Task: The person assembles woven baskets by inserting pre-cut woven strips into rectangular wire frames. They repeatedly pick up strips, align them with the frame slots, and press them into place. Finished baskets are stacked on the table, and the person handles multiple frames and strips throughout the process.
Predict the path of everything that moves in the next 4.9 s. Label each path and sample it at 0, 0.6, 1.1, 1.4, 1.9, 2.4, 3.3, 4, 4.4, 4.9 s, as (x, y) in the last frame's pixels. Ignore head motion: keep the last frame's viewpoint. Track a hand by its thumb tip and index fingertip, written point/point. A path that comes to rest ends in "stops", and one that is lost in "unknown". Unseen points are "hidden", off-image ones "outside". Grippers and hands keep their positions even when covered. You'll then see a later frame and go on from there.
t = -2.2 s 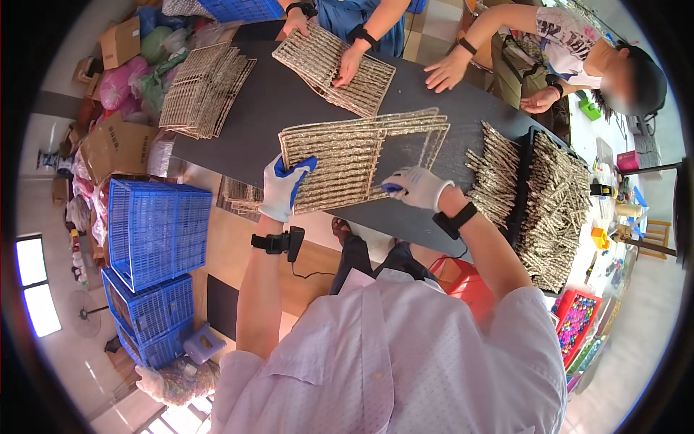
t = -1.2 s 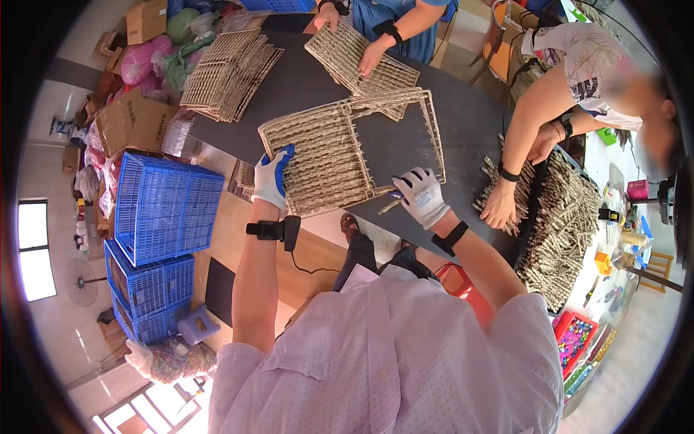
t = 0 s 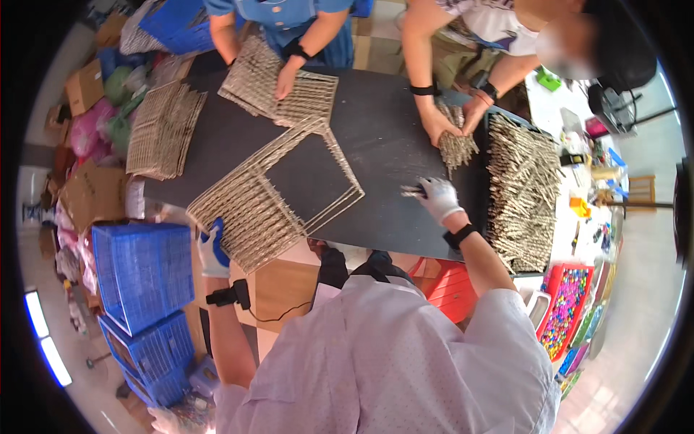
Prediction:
stack of beige rectangular frames: (276, 195) (307, 179) (315, 179) (310, 182) (314, 179) (319, 173) (316, 168) (280, 180) (269, 213) (266, 214)
few beige twisted strips: (413, 191) (450, 184) hidden hidden hidden hidden hidden hidden hidden hidden
small bunch of beige twisted strips: (286, 143) (331, 124) (347, 127) (340, 125) (346, 121) (348, 116) (349, 117) (362, 152) (417, 197) (451, 141)
large handful of beige twisted strips: (245, 219) (278, 200) (286, 201) (280, 204) (285, 202) (290, 194) (291, 191) (249, 200) (240, 233) (233, 232)
left hand: (217, 225)/(215, 212) (249, 206)/(246, 194) (265, 214)/(259, 200) (255, 212)/(252, 199) (258, 212)/(254, 197) (269, 212)/(263, 199) (273, 212)/(263, 199) (229, 217)/(220, 206) (217, 248)/(208, 233) (210, 245)/(197, 227)
right hand: (417, 195)/(421, 184) (371, 161)/(365, 151) (330, 127)/(327, 122) (326, 131)/(316, 119) (334, 127)/(323, 115) (339, 121)/(332, 115) (341, 123)/(335, 115) (367, 159)/(358, 159) (425, 211)/(424, 208) (438, 167)/(436, 167)

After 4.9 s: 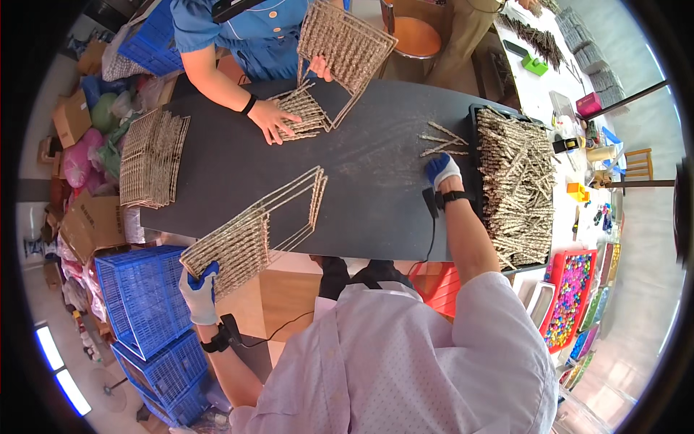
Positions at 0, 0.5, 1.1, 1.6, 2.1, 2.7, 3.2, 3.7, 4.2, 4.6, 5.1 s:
stack of beige rectangular frames: (262, 233) (233, 237) (242, 214) (260, 236) (269, 227) (281, 233) (296, 208) (329, 222) (330, 215) (334, 220) (333, 221)
large handful of beige twisted strips: (232, 255) (246, 236) (265, 213) (296, 219) (310, 206) (308, 223) (324, 197) (359, 209) (350, 190) (365, 211) (361, 205)
left hand: (211, 269)/(196, 253) (232, 243)/(231, 228) (324, 225)/(330, 212) (282, 231)/(258, 219) (285, 223)/(270, 212) (282, 224)/(273, 222) (299, 200)/(287, 199) (339, 206)/(314, 190) (352, 215)/(328, 196) (337, 207)/(321, 197) (334, 206)/(320, 196)
right hand: (433, 166)/(432, 166) (347, 165)/(337, 161) (287, 217)/(276, 197) (329, 214)/(308, 198) (338, 204)/(336, 186) (330, 216)/(332, 216) (353, 190)/(353, 191) (388, 205)/(393, 196) (360, 167)/(370, 162) (387, 208)/(396, 202) (383, 201)/(392, 197)

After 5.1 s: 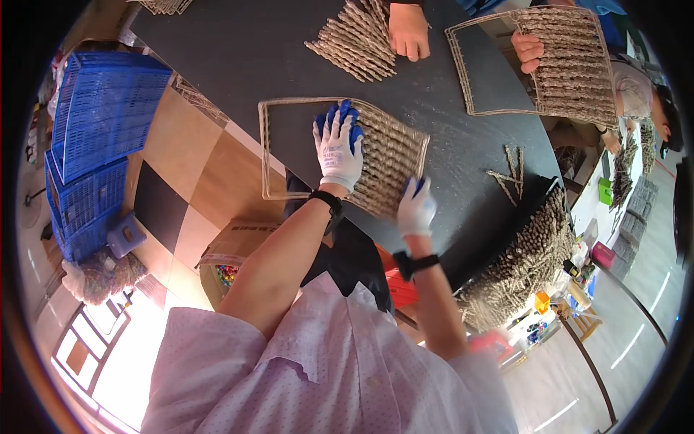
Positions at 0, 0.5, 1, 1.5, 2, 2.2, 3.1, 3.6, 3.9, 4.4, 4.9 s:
stack of beige rectangular frames: (345, 152) (349, 144) (349, 148) (345, 146) (343, 144) (341, 142) (338, 139) stops
large handful of beige twisted strips: (387, 159) (392, 132) (386, 148) (386, 144) (384, 147) (383, 146) (380, 144) stops
left hand: (360, 137)/(352, 116) (360, 138)/(354, 114) (364, 137)/(358, 114) (358, 145)/(333, 132) (364, 136)/(361, 133) (357, 138)/(347, 136) (354, 121)/(339, 126) (356, 138)/(349, 128) (349, 141)/(337, 127) (353, 154)/(338, 123) (342, 142)/(339, 138)
right hand: (412, 174)/(421, 175) (425, 123)/(433, 128) (388, 156)/(404, 126) (370, 156)/(381, 127) (370, 155)/(385, 127) (369, 154)/(384, 127) (366, 152)/(381, 126) (365, 150)/(380, 125) (368, 149)/(381, 126) stops

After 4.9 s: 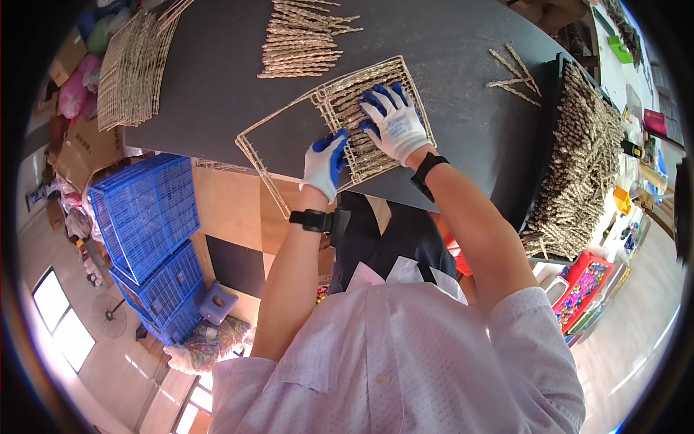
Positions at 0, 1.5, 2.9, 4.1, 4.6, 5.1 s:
left hand: (341, 136)/(338, 133) (364, 159)/(338, 138) (360, 157)/(335, 145) (359, 155)/(341, 143) (364, 163)/(345, 151) (368, 167)/(351, 157)
right hand: (365, 124)/(364, 101) (366, 122)/(365, 98) (376, 156)/(357, 113) (384, 157)/(357, 116) (379, 157)/(355, 117) (385, 164)/(359, 121)

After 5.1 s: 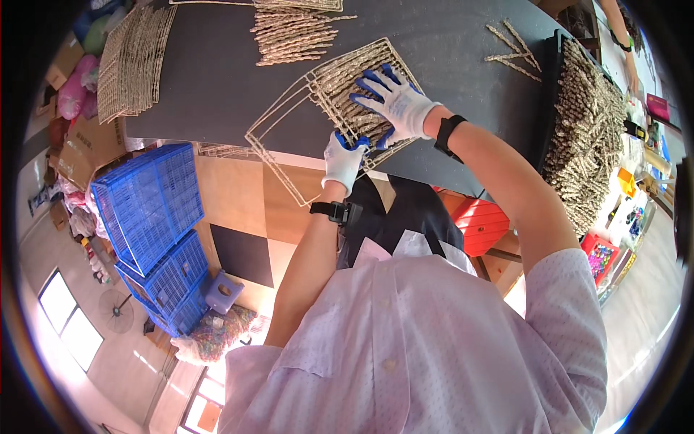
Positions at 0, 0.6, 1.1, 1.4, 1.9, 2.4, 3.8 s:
left hand: (368, 142)/(351, 133) (363, 139)/(345, 125) (362, 140)/(341, 128) (366, 141)/(344, 130) (372, 141)/(347, 131) (373, 141)/(349, 131) (367, 135)/(343, 121)

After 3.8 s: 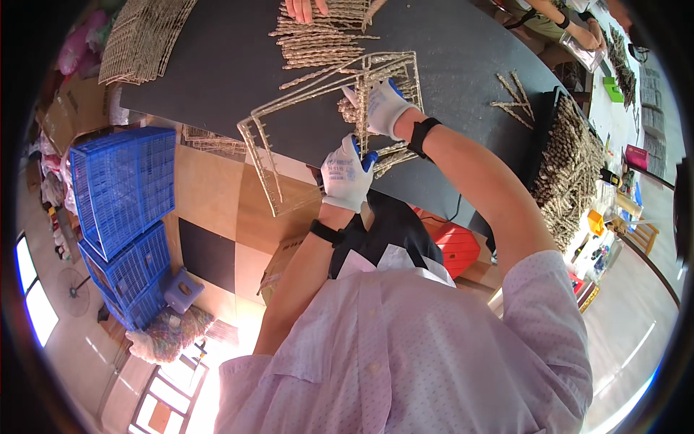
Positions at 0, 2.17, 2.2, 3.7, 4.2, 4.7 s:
stack of beige rectangular frames: (352, 122) (346, 96) (346, 97) (344, 110) (351, 112) (365, 118)
large handful of beige twisted strips: (363, 107) (380, 87) (381, 87) (506, 124) stops
bunch of beige twisted strips: (395, 156) (395, 156) (395, 156) (395, 156) (395, 156) (391, 140)
left hand: (372, 155)/(353, 138) (365, 137)/(349, 120) (365, 136)/(349, 121) (368, 146)/(354, 128) (373, 148)/(354, 131) (378, 146)/(360, 135)
right hand: (370, 126)/(348, 89) (377, 110)/(368, 66) (377, 110)/(369, 65) (497, 132)/(513, 99) (373, 120)/(382, 80) (400, 154)/(387, 115)

